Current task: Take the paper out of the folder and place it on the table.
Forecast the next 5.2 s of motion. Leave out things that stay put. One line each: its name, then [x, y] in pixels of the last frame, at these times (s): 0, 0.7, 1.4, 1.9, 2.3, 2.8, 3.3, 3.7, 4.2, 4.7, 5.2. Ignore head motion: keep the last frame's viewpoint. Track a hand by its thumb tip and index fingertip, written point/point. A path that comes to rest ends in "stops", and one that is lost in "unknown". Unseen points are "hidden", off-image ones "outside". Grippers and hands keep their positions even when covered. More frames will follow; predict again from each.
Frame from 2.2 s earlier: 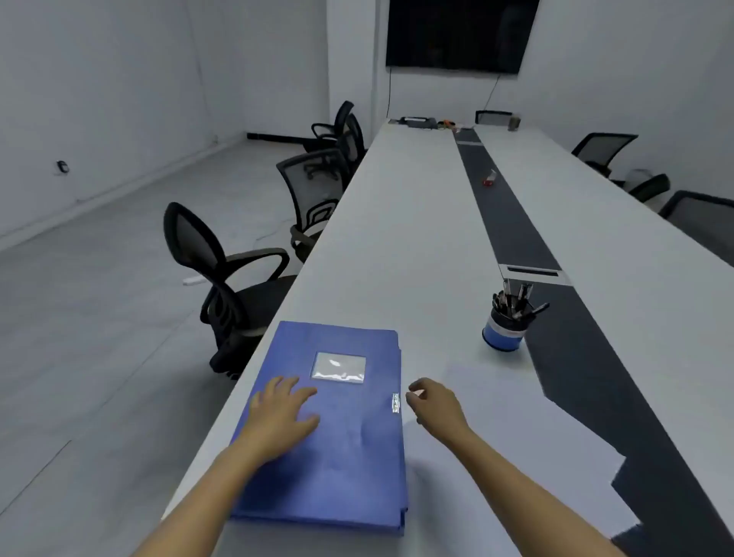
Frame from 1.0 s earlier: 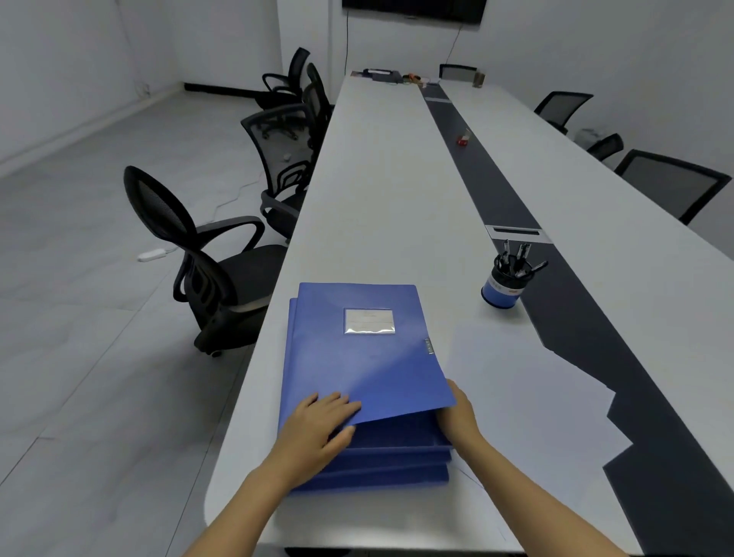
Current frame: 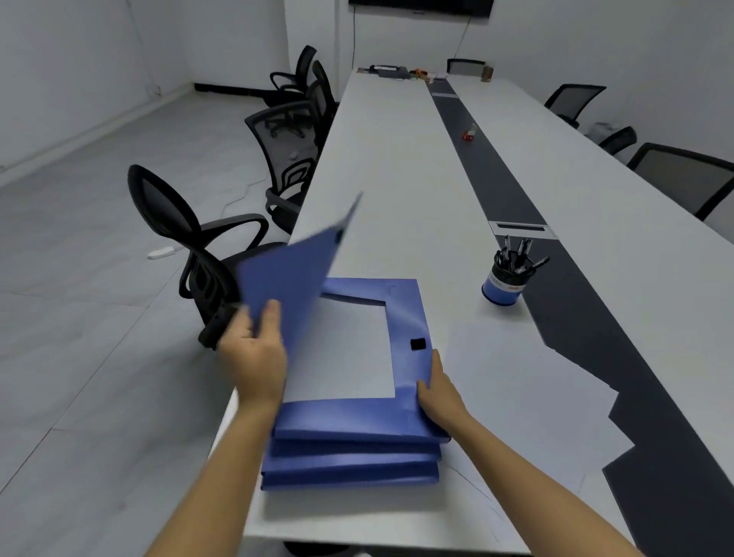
blue box folder: [350, 358] [334, 360] [329, 355] [329, 356] [345, 369] [324, 392] [324, 392] [324, 392] [324, 392] [330, 373] [330, 363]
blank paper stack with pale clip: [344, 350] [344, 350] [344, 350] [343, 351] [206, 336] [276, 269] [411, 227] [388, 227] [380, 255] stops
left hand: [273, 299]/[276, 308] [250, 393]/[273, 375] [316, 355]/[306, 366] [319, 371]/[315, 374] [161, 327]/[173, 321] [212, 287]/[218, 277] [334, 328]/[336, 327] [331, 352]/[336, 352] [333, 333]/[335, 325] [268, 357]/[277, 350] [159, 413]/[103, 448]
right hand: [418, 377]/[431, 345] [413, 377]/[429, 345] [414, 377]/[430, 347] [412, 377]/[430, 348] [422, 383]/[433, 350] [332, 335]/[331, 307] [442, 267]/[441, 252] [414, 245]/[413, 234] [415, 298]/[420, 280] [408, 361]/[428, 330] [409, 364]/[428, 333]

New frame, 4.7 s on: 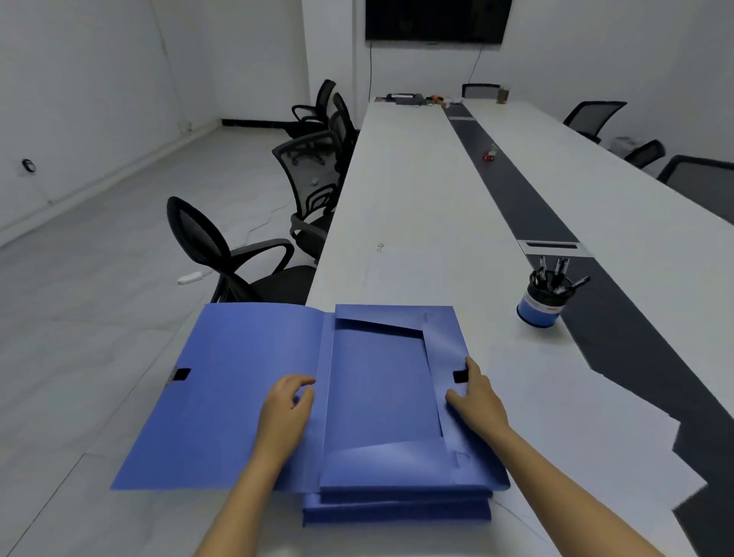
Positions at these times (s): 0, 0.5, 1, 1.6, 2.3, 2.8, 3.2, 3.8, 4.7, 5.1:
blue box folder: [361, 400] [362, 389] [404, 387] [425, 371] outside [723, 441] stops
blue box folder: [396, 505] [396, 505] [396, 505] [396, 505] [396, 505] [396, 505] [396, 505] [396, 505] [386, 404] [386, 403]
left hand: [306, 386]/[314, 378] [198, 443]/[144, 478] [339, 455]/[330, 383] [397, 483]/[379, 395] [482, 417]/[464, 384] [471, 419]/[457, 392] [390, 435]/[380, 411] [392, 498]/[375, 424] [353, 425]/[345, 450] [346, 417]/[367, 430]
right hand: [449, 390]/[467, 356] [449, 393]/[467, 360] [477, 376]/[484, 370] [467, 413]/[474, 363] outside outside [542, 413]/[540, 388] [459, 413]/[454, 410] [441, 418]/[459, 387] [443, 417]/[459, 386]

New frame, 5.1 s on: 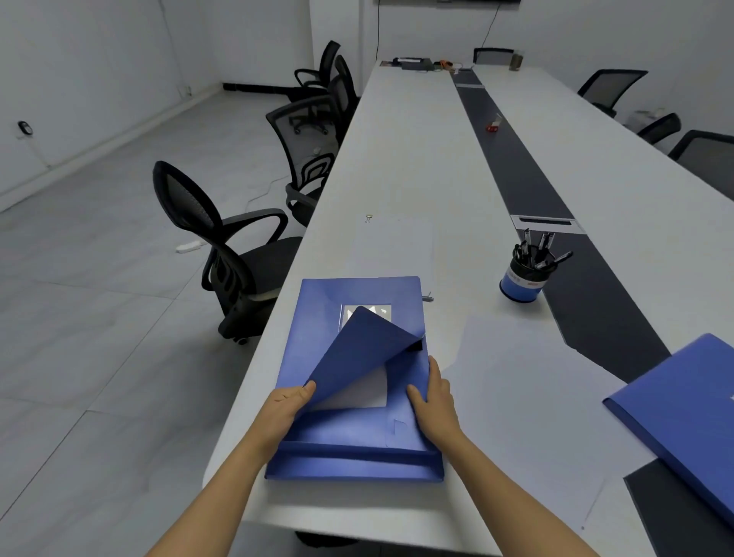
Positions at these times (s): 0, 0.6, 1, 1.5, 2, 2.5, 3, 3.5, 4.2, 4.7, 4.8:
blue box folder: [356, 368] [333, 357] [333, 354] [327, 367] [336, 378] [328, 385] [328, 385] [328, 385] [334, 383] [326, 378] [324, 369]
blank paper stack with teal clip: [361, 393] [361, 393] [361, 393] [343, 361] [328, 370] [217, 292] [342, 297] [386, 235] [379, 251] stops
left hand: [310, 378]/[329, 390] [208, 399]/[155, 376] [300, 359]/[301, 365] [317, 362]/[311, 372] [284, 379]/[289, 378] [157, 317]/[166, 313] [260, 300]/[297, 318] [322, 360]/[327, 364] [298, 375]/[299, 367] [178, 412]/[138, 437] [164, 407]/[137, 416]
right hand: [410, 382]/[430, 354] [414, 382]/[437, 355] [413, 383]/[437, 354] [412, 391]/[438, 363] [416, 398]/[437, 369] [339, 345]/[359, 327] [386, 326]/[385, 306] [410, 252]/[419, 247] [410, 373]/[435, 357] [401, 379]/[429, 366] [401, 377]/[430, 365]

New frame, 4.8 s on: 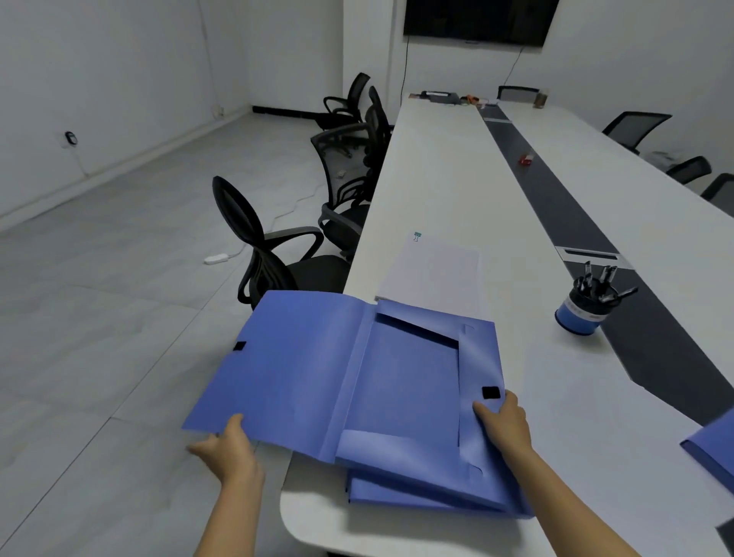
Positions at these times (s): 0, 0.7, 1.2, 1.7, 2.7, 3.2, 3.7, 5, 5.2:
blue box folder: [384, 390] [434, 386] [461, 385] [690, 395] outside stops
blue box folder: [401, 494] [401, 494] [401, 494] [401, 494] [401, 494] [401, 494] [433, 397] stops
left hand: [241, 419]/[212, 426] [402, 451]/[393, 393] [400, 388]/[396, 389] [540, 376]/[522, 365] [442, 424]/[426, 409] [434, 509]/[451, 444] [453, 454]/[433, 443] [439, 427]/[439, 416] [402, 407]/[400, 406]
right hand: [473, 404]/[499, 393] [504, 416]/[506, 439] [531, 411]/[537, 368] outside [595, 426]/[590, 408] [506, 437]/[496, 431] [479, 427]/[484, 416] [484, 422]/[496, 386] [489, 429]/[505, 388]

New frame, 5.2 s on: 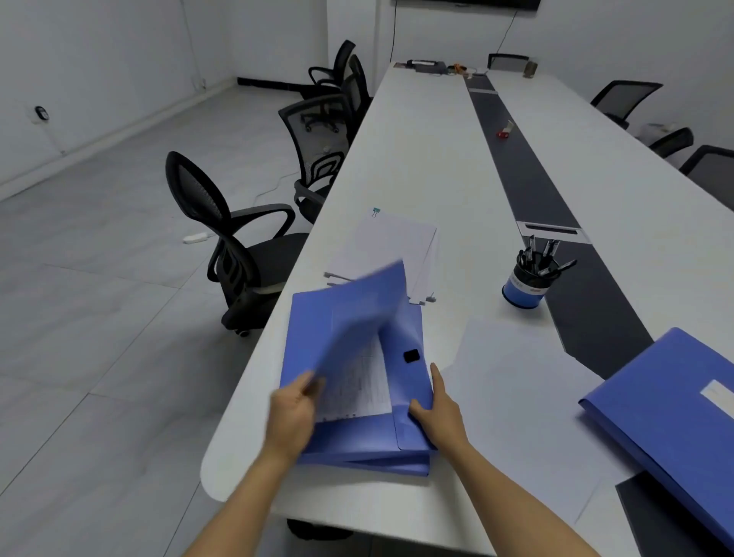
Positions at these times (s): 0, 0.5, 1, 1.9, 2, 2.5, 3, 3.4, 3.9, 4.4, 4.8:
blue box folder: [356, 368] [313, 371] [317, 372] [311, 383] [312, 384] [325, 388] [310, 393] [310, 393] [310, 393] [314, 382] [322, 385]
printed paper stack with teal clip: [359, 385] [359, 385] [359, 385] [336, 375] [336, 375] [283, 376] [232, 313] [311, 290] [385, 228] [380, 252] [380, 252]
left hand: [315, 378]/[318, 377] [187, 405]/[127, 414] [281, 389]/[279, 397] [316, 379]/[308, 378] [318, 388]/[324, 386] [241, 374]/[249, 368] [175, 310]/[187, 300] [209, 278]/[244, 284] [316, 364]/[305, 379] [319, 371]/[314, 379] [276, 388]/[281, 392]
right hand: [410, 397]/[432, 360] [409, 396]/[424, 361] [411, 397]/[429, 368] [414, 412]/[434, 384] [414, 412]/[433, 383] [418, 420]/[438, 389] [330, 371]/[357, 339] [352, 340]/[360, 317] [407, 250]/[409, 250] [424, 363]/[431, 349] [417, 398]/[427, 382]

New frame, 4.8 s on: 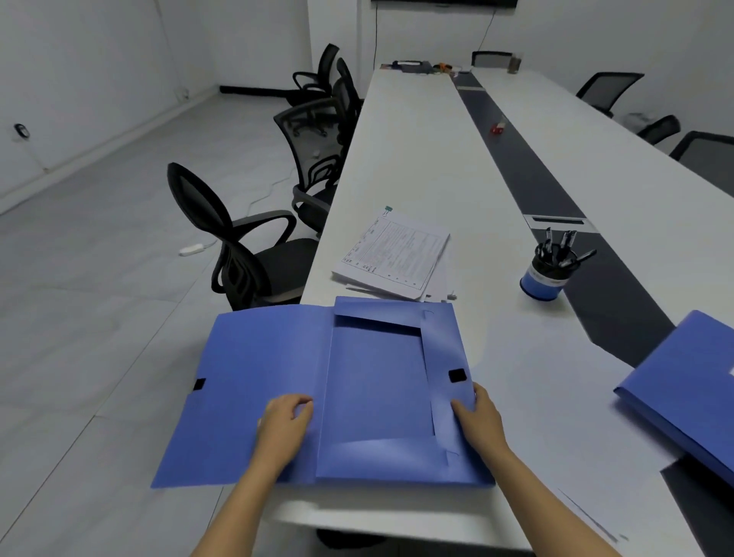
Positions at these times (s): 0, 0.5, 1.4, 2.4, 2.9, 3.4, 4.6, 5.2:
blue box folder: [358, 393] [353, 390] [401, 373] [733, 388] [705, 398] stops
blue box folder: [393, 384] [393, 384] [393, 384] [393, 384] [393, 384] [393, 384] [351, 379] [355, 383]
left hand: [311, 399]/[316, 403] [208, 445]/[164, 459] [363, 448]/[356, 394] [429, 410]/[423, 393] [421, 417]/[417, 402] [407, 467]/[387, 410] [227, 398]/[253, 386] [326, 398]/[329, 398]
right hand: [455, 399]/[462, 382] [455, 401]/[457, 397] [469, 370]/[444, 374] outside [710, 418]/[725, 399] [495, 400]/[492, 379] [436, 415]/[451, 393] [436, 413]/[448, 392]

